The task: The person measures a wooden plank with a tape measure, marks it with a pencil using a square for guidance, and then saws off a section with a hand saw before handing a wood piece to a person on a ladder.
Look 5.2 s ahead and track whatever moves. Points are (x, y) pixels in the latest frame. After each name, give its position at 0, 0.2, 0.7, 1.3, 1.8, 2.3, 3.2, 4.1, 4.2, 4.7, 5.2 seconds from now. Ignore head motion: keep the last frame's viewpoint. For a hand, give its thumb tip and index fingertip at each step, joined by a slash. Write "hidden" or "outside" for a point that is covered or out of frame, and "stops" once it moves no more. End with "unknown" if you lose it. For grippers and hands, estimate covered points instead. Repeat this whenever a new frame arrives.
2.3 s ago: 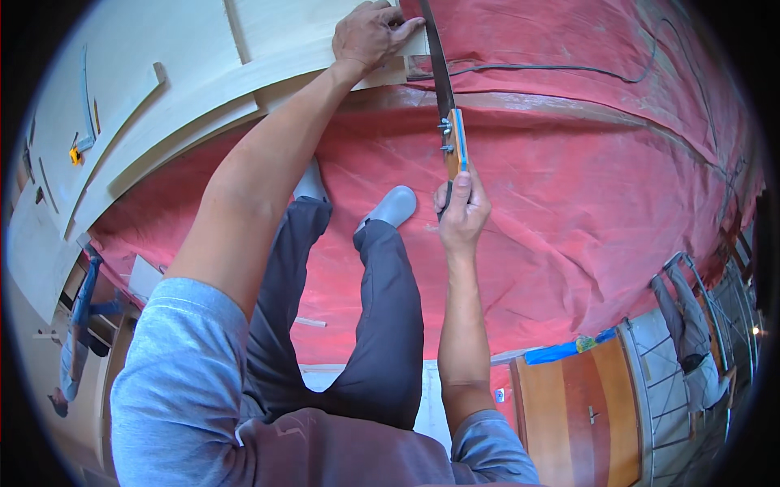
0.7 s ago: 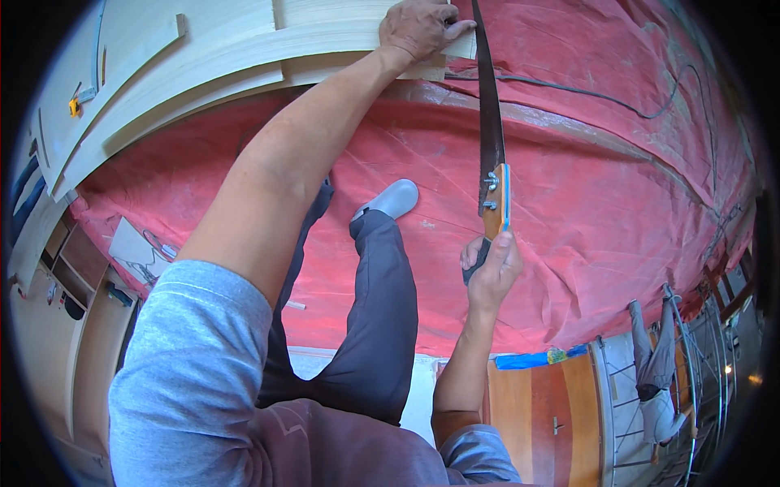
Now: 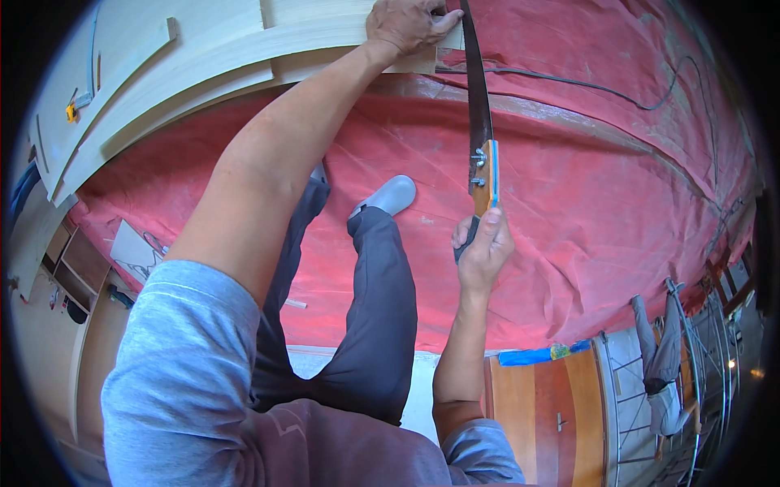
hand saw with wooden handle: (480, 119) (480, 120) (479, 137) (480, 48) (483, 21) (476, 69) (470, 88) (487, 18) (480, 20) (482, 18) (478, 52)
long narrow pale wooden plank: (246, 49) (247, 49) (248, 49) (252, 46) (253, 45) (244, 54) (245, 55) (261, 42) (256, 45) (256, 46) (243, 54)
left hand: (463, 11)/(441, 13) (462, 13)/(440, 14) (463, 13)/(442, 12) (466, 13)/(446, 12) (472, 16)/(451, 16) (451, 10)/(443, 10) (429, 2)/outside (453, 3)/outside (444, 6)/outside outside outside
right hand: (498, 210)/(474, 219) (496, 211)/(471, 211) (496, 234)/(472, 239) (499, 110)/(474, 135) (508, 76)/(483, 100) (500, 152)/(477, 168) (486, 176)/(465, 182) (490, 76)/(470, 84) (487, 76)/(469, 93) (485, 80)/(479, 71) (496, 124)/(482, 137)

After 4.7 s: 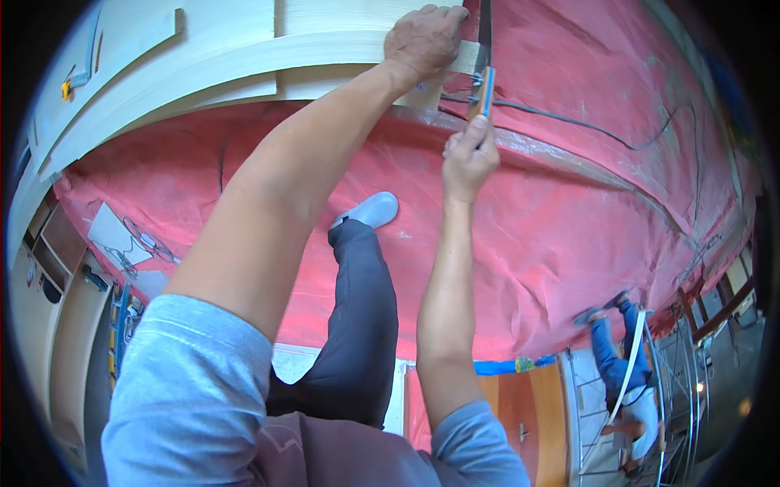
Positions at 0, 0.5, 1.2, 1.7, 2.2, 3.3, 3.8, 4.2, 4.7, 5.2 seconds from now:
hand saw with wooden handle: (484, 55) (475, 94) (486, 36) (480, 38) (474, 86) (464, 108) (456, 161) (440, 169) (448, 166) (492, 172)
long narrow pale wooden plank: (253, 60) (240, 67) (251, 60) (249, 61) (245, 62) (253, 60) (259, 61) (250, 64) (254, 64) (238, 64)
left hand: (458, 25)/(462, 16) (442, 26)/(450, 14) (457, 25)/(461, 17) (455, 25)/(462, 16) (447, 25)/(457, 16) (437, 23)/(445, 16) (425, 17)/(433, 9) (415, 16)/(427, 9) (428, 19)/(437, 14) (430, 20)/(438, 13)
right hand: (477, 119)/(472, 107) (482, 168)/(467, 177) (486, 98)/(478, 93) (489, 102)/(480, 105) (478, 162)/(474, 151) (462, 175)/(472, 151) (446, 237)/(467, 212) (435, 239)/(455, 215) (447, 235)/(459, 213) (479, 259)/(482, 225)

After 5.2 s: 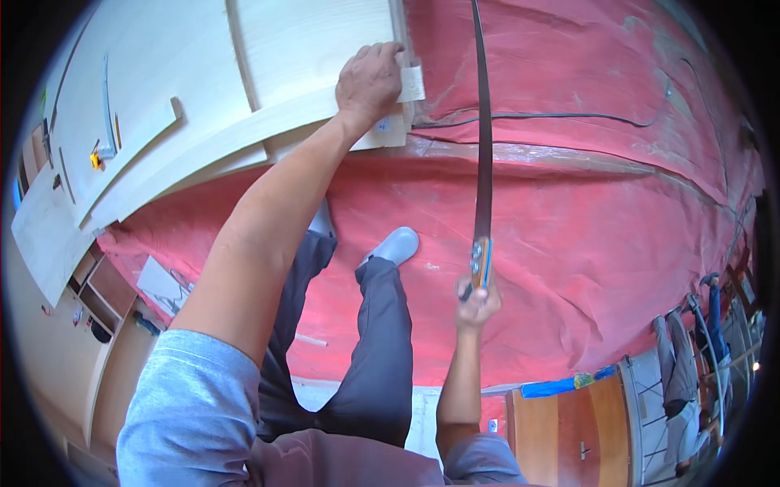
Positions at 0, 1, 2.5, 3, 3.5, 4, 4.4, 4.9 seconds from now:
hand saw with wooden handle: (484, 195) (463, 333) (70, 421) (69, 346) (56, 239) (73, 179) (53, 235) (53, 235)
long narrow pale wooden plank: (238, 135) (230, 148) (99, 436) (105, 404) (100, 378) (119, 340) (94, 346) (100, 357)
left hand: (392, 59)/(399, 50) (416, 133)/(411, 99) (106, 457)/(106, 460) (113, 424)/(114, 424) (107, 409)/(108, 408) (116, 399)/(123, 401) (98, 366)/(99, 366) (102, 344)/(105, 339)
right hand: (479, 285)/(483, 249) (447, 351)/(454, 342) (95, 395)/(113, 406) (74, 316)/(78, 310) (69, 207)/(76, 206) (94, 156)/(100, 157) (81, 224)/(89, 215) (91, 365)/(92, 369)

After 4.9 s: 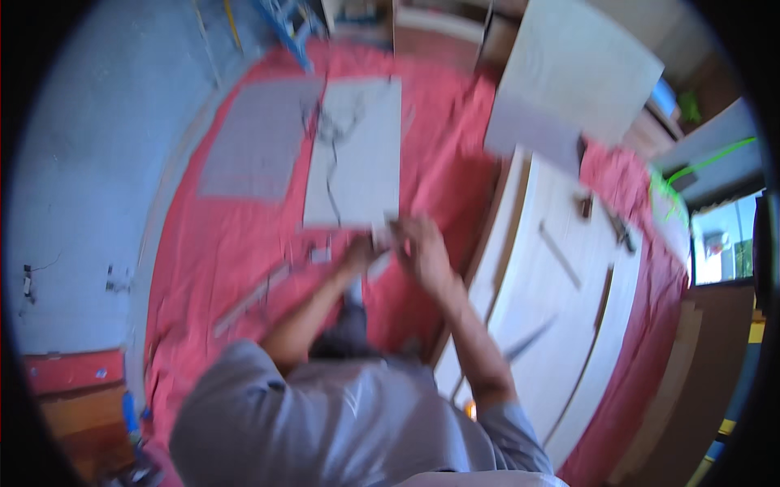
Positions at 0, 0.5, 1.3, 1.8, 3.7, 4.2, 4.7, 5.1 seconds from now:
long narrow pale wooden plank: (380, 250) (288, 233) (284, 79) (260, 25) outside outside outside outside
left hand: (390, 249)/(389, 246) (315, 214)/(321, 196) (288, 81)/(289, 77) (262, 16)/(261, 18) outside outside stops
right hand: (396, 245)/(393, 222) (280, 202)/(275, 182) (301, 33)/(316, 15) (287, 7)/outside outside outside outside outside

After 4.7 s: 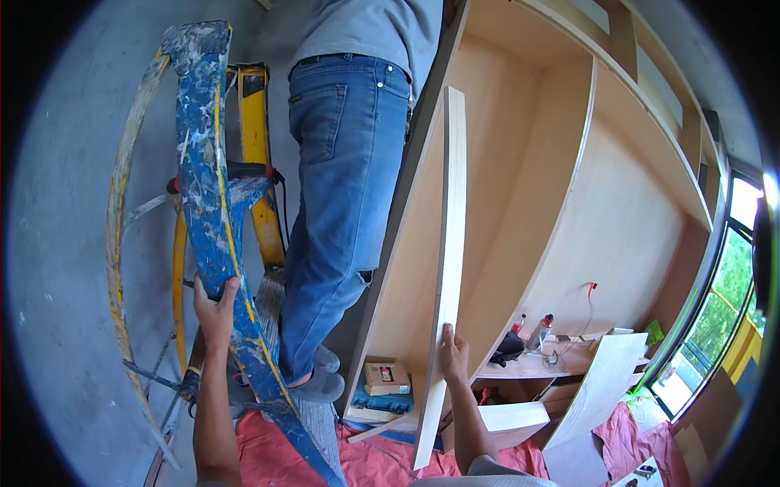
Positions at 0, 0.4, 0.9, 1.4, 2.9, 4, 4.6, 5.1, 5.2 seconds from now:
long narrow pale wooden plank: (451, 278) (465, 282) (475, 296) (456, 296) (442, 290) (472, 295) (469, 291) (482, 291) (484, 290)
right hand: (450, 325)/(445, 348) (452, 350)/(441, 367) (456, 358)/(443, 373) (441, 362)/(429, 375) (431, 357)/(420, 368) (443, 374)/(429, 388) (444, 377)/(433, 398) (451, 381)/(437, 396) (452, 379)/(439, 398)

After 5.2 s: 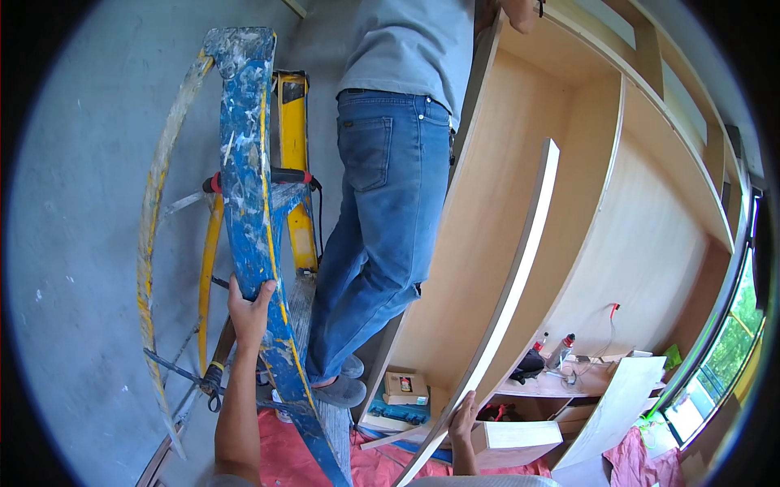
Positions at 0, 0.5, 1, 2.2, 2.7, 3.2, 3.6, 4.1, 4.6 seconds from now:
long narrow pale wooden plank: (511, 307) (500, 309) (489, 318) (492, 320) (491, 327) (506, 334) (524, 331) (506, 341) (504, 345)
right hand: (473, 392)/(458, 410) (471, 392)/(459, 410) (464, 402)/(453, 420) (466, 404)/(452, 422) (463, 411)/(448, 427) (465, 422)/(440, 427) (488, 408)/(465, 414) (481, 410)/(463, 420) (481, 411)/(461, 423)

